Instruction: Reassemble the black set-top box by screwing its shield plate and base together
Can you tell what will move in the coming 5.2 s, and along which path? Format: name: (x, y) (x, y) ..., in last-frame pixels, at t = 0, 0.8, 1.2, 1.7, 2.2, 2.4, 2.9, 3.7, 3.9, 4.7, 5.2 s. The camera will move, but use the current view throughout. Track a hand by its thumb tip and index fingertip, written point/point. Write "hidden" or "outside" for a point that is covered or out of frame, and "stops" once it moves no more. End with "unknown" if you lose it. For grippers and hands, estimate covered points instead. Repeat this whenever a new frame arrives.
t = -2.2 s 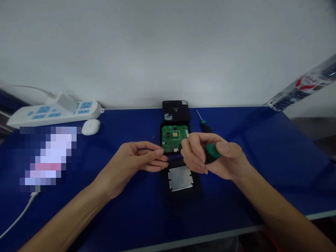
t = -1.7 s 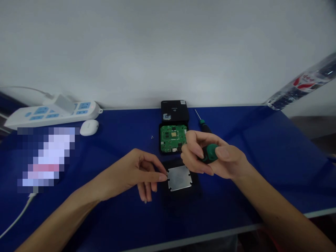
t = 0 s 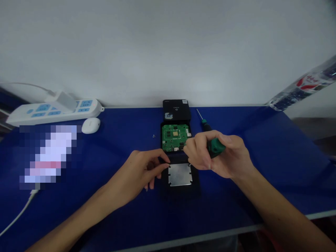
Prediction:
large green and black screwdriver: (213, 148) (208, 153) (209, 154) (208, 155) (209, 155) (209, 156) (212, 155) (215, 140) (214, 141) (212, 144) (213, 144)
left hand: (173, 164)/(170, 167) (172, 164)/(170, 167) (170, 154)/(172, 155) (174, 159)/(172, 155) (175, 166)/(174, 165) stops
right hand: (217, 129)/(213, 169) (220, 153)/(203, 163) (218, 153)/(201, 161) (223, 159)/(203, 160) (223, 160)/(201, 160) (225, 163)/(200, 159) (218, 175)/(208, 150) (251, 100)/(237, 140) (245, 104)/(234, 141) (242, 107)/(233, 144) (245, 109)/(233, 145)

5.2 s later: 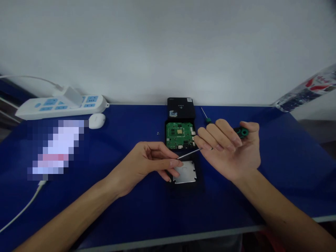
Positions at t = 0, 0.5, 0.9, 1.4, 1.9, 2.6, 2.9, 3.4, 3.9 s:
large green and black screwdriver: (219, 142) (217, 140) (214, 142) (233, 143) (222, 150) (220, 158) (221, 169) (219, 168) (220, 173)
left hand: (182, 163)/(179, 162) (187, 167)/(190, 161) (190, 164)/(191, 165) (174, 151)/(170, 164) (169, 150)/(151, 165) (169, 153)/(162, 158) (170, 156)/(166, 157) (170, 152)/(170, 150) (172, 151)/(172, 147)
right hand: (256, 107)/(240, 144) (238, 103)/(237, 139) (232, 106)/(229, 136) (246, 111)/(250, 156) (223, 124)/(229, 173) (218, 129)/(228, 180) (243, 152)/(220, 182) (250, 169)/(211, 166) (252, 185)/(213, 164)

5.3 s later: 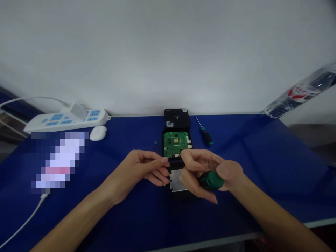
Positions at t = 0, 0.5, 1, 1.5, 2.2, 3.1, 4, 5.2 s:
large green and black screwdriver: (208, 181) (209, 182) (206, 182) (207, 180) (205, 178) (210, 172) (212, 177) (212, 174)
left hand: (172, 159)/(170, 167) (173, 161)/(170, 171) (175, 164)/(170, 172) (171, 160)/(169, 169) (173, 161)/(174, 161) (175, 169)/(176, 170) (172, 169)/(174, 164) (174, 170)/(174, 166)
right hand: (220, 175)/(202, 171) (225, 178)/(203, 174) (224, 179)/(201, 173) (223, 180)/(190, 174) (227, 181)/(191, 180) (210, 155)/(213, 197) (213, 165)/(210, 170) (221, 168)/(214, 165)

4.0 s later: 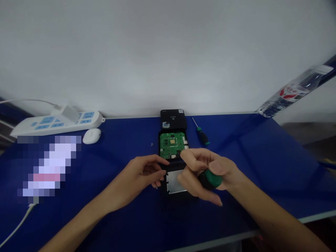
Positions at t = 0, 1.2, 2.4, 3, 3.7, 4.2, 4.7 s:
large green and black screwdriver: (207, 179) (207, 176) (208, 176) (210, 177) (210, 165) (209, 181) (208, 184)
right hand: (207, 167)/(206, 172) (215, 169)/(210, 167) (230, 187)/(208, 173) (208, 163)/(214, 169) (216, 191)/(211, 167) (221, 177)/(219, 201) (236, 214)/(204, 180)

